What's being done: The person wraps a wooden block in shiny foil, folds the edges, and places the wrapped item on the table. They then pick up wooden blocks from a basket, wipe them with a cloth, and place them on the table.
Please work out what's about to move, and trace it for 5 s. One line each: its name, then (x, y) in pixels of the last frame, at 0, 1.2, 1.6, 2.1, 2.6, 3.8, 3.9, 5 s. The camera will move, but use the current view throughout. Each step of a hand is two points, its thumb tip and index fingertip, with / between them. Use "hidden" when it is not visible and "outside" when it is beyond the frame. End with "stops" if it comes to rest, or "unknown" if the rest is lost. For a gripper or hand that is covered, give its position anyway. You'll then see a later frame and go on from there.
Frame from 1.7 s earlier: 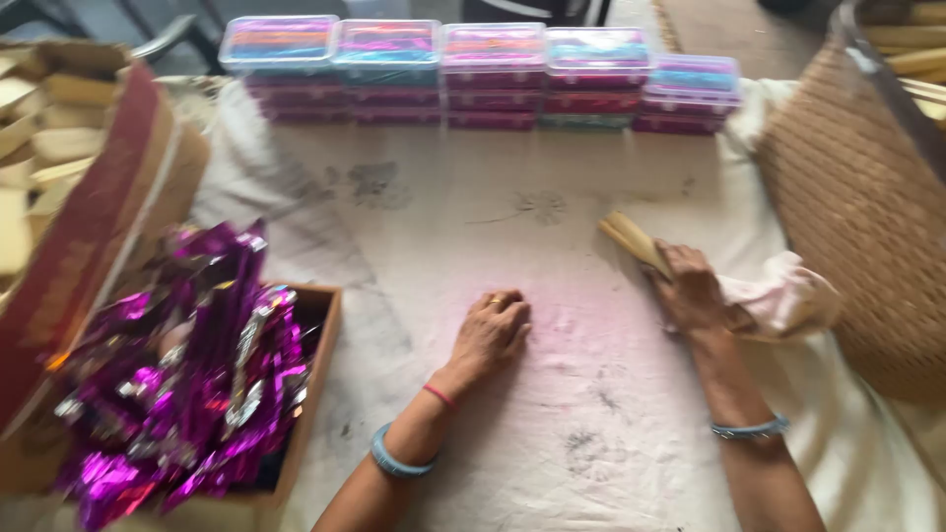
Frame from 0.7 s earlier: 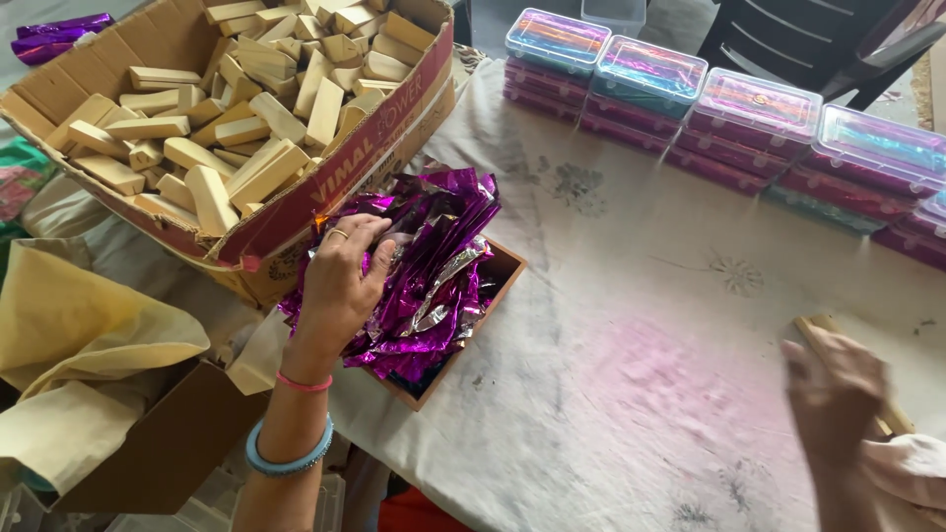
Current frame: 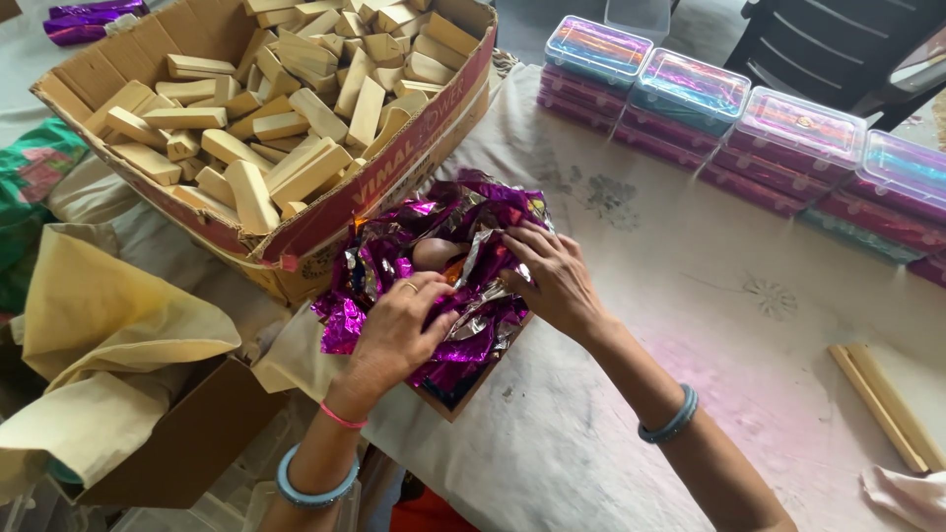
left hand: (454, 314)/(448, 292) (498, 286)/(483, 248) (480, 263)/(471, 244) (482, 254)/(468, 226) (450, 254)/(445, 238) (445, 250)/(441, 241) (442, 251)/(441, 241) (491, 290)/(474, 261)
right hand: (503, 274)/(505, 234) (500, 271)/(501, 264) (550, 241)/(558, 223) (524, 272)/(523, 257) (528, 275)/(524, 264) (501, 259)/(501, 257) (505, 260)/(504, 256) (621, 228)/(611, 237)

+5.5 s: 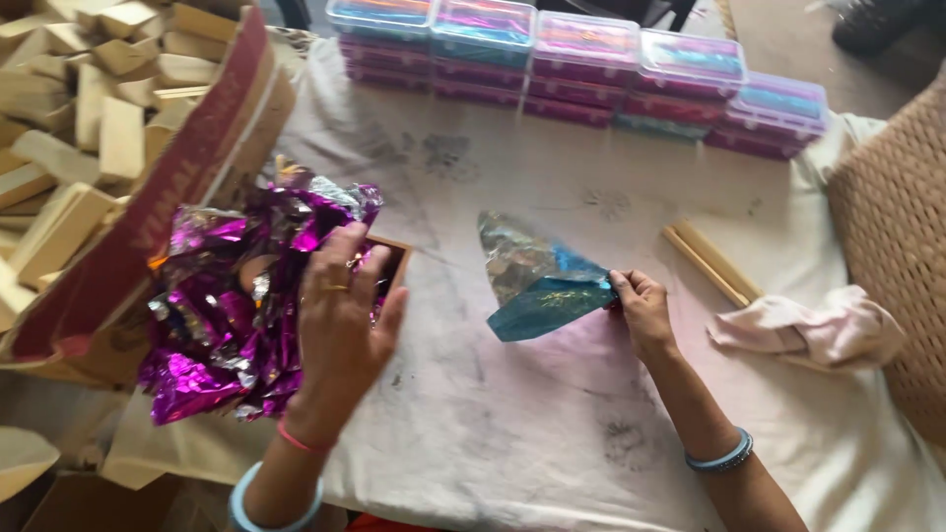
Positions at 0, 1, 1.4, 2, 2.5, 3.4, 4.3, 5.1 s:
blue and silver foil sheet: (541, 281) (559, 298) (554, 300) (561, 284) (577, 288) (557, 274) (557, 285) (559, 296)
pale pink cloth: (810, 330) (810, 330) (810, 330) (810, 330) (810, 330) (810, 330) (612, 297) (534, 294)
left hand: (404, 286)/(379, 247) (601, 386)/(604, 356) (601, 408)/(608, 381) (527, 325)/(529, 320) (597, 240)/(595, 218) (577, 334)/(577, 291) (593, 358)/(578, 285) (585, 411)/(603, 372)
right hand: (616, 272)/(607, 285) (615, 292)/(618, 295) (602, 325)/(596, 318) (581, 275)/(582, 243) (577, 293)/(581, 246) (627, 304)/(641, 267) (630, 320)/(619, 287) (537, 316)/(512, 288)

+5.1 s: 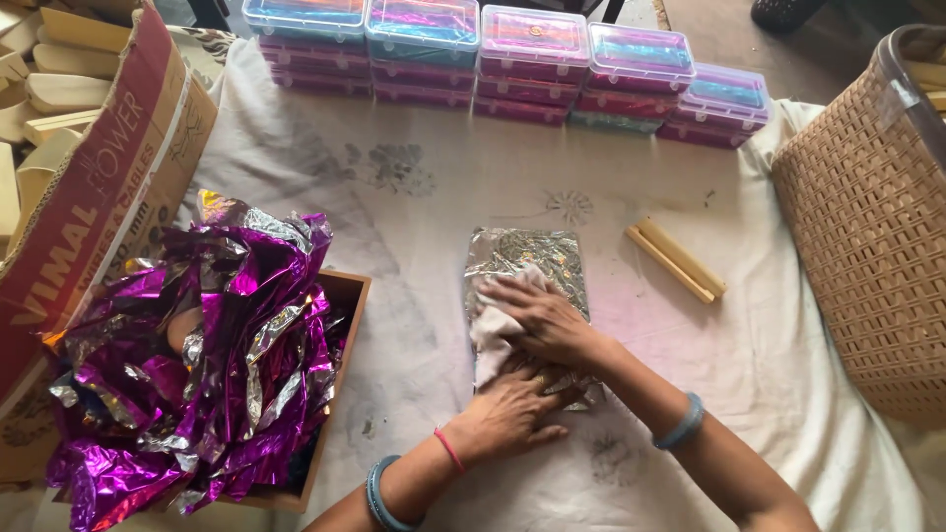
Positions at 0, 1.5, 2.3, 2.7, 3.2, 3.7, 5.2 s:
long wooden block: (676, 260) (676, 260) (676, 260) (676, 260) (676, 260) (672, 255) (656, 250)
pale pink cloth: (504, 315) (553, 272) (512, 283) (557, 377) (768, 359) (781, 362) (781, 362)
left hand: (567, 434)/(581, 389) (545, 380)/(551, 313) (529, 378)/(496, 277) (511, 330)/(491, 289) (558, 357)/(558, 304) (554, 364)/(561, 306) (566, 368)/(558, 308)
right hand: (507, 335)/(479, 308) (537, 283)/(549, 237) (497, 317)/(488, 267) (549, 407)/(544, 359) (756, 373)/(764, 328) (668, 249)/(685, 231) (647, 254)/(661, 222)

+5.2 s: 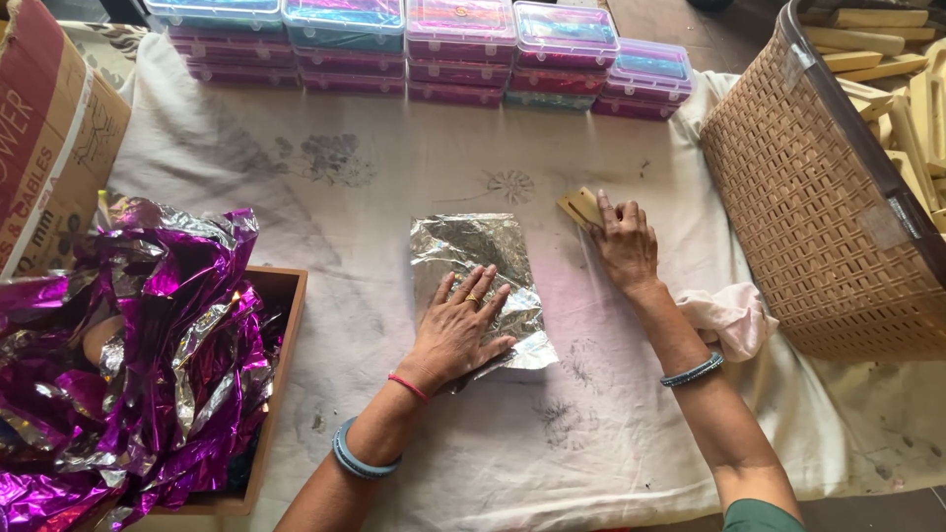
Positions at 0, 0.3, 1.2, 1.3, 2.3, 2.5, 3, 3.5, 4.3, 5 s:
long wooden block: (596, 222) (592, 220) (609, 210) (612, 214) (458, 243) (456, 241) (455, 239) (455, 237) (471, 237) (473, 242)
blue and silver foil sheet: (479, 296) (478, 301) (477, 296) (479, 298) (478, 294) (475, 295) (474, 278) (476, 284) (486, 268) (485, 289)
left hand: (515, 341)/(504, 285) (514, 342)/(505, 286) (514, 340)/(503, 284) (514, 340)/(505, 283) (513, 340)/(506, 281) (514, 339)/(505, 282) (416, 250)/(409, 228) (419, 249)/(410, 225) (432, 248)/(422, 222) (435, 249)/(425, 232)
right hand: (589, 227)/(600, 194) (584, 225)/(592, 196) (595, 207)/(610, 189) (600, 215)/(610, 200) (478, 254)/(475, 230) (477, 247)/(473, 231) (476, 251)/(464, 222) (466, 253)/(457, 221) (539, 234)/(532, 213) (516, 253)/(510, 221)

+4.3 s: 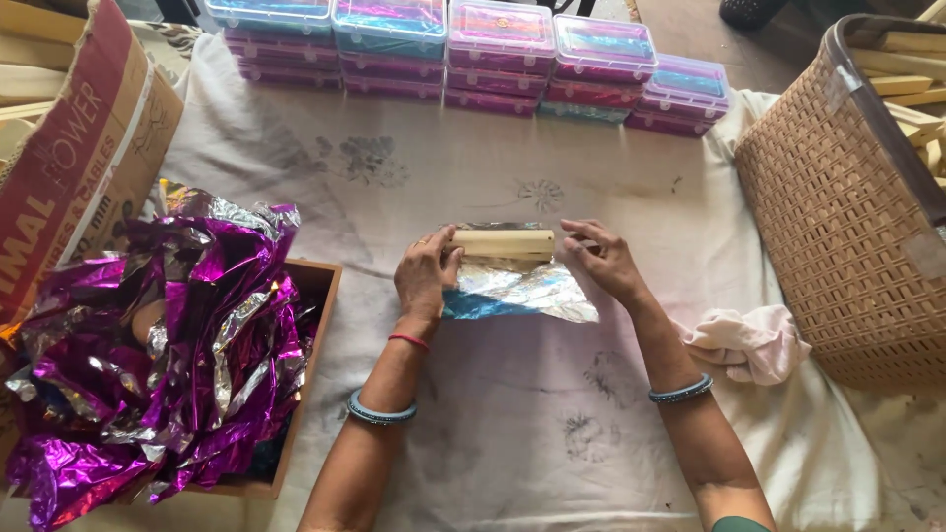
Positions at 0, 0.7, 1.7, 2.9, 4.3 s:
long wooden block: (503, 244) (503, 248) (494, 249) (520, 266) (519, 265)
blue and silver foil sheet: (513, 275) (510, 296) (503, 265) (523, 314) (507, 294)
left hand: (461, 252)/(453, 227) (464, 254)/(455, 236) (464, 250)/(459, 228) (490, 268)/(496, 258) (494, 272)/(488, 268)
right hand: (568, 244)/(562, 223) (543, 262)/(539, 230) (525, 252)/(526, 238) (538, 274)/(542, 243) (555, 274)/(545, 248)

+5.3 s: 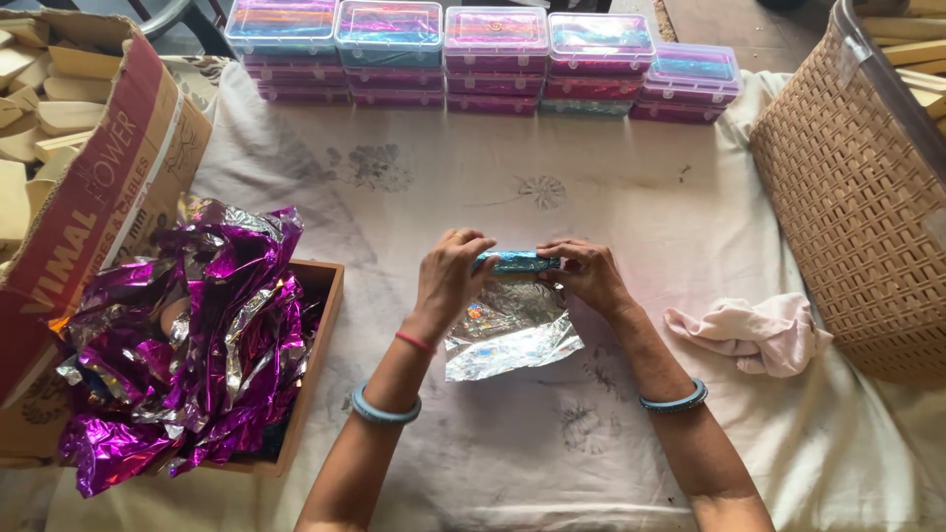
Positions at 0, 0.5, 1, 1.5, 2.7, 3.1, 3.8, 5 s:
long wooden block: (511, 262) (514, 263) (500, 265) (493, 270) (505, 276) (504, 274) (496, 280) (503, 284)
blue and silver foil sheet: (511, 313) (510, 289) (505, 291) (501, 306) (506, 298) (508, 308) (501, 311) (511, 310)
left hand: (497, 258)/(491, 249) (503, 276)/(505, 253) (502, 279)/(504, 255) (555, 373)/(542, 341) (488, 285)/(491, 262) (483, 284)/(490, 262) (530, 347)/(510, 344) (484, 290)/(492, 272)
right hand: (544, 276)/(539, 250) (554, 273)/(543, 248) (546, 271)/(523, 243) (523, 277)/(518, 254) (521, 281)/(521, 254) (523, 283)/(521, 260) (523, 294)/(523, 272) (524, 292)/(519, 270)

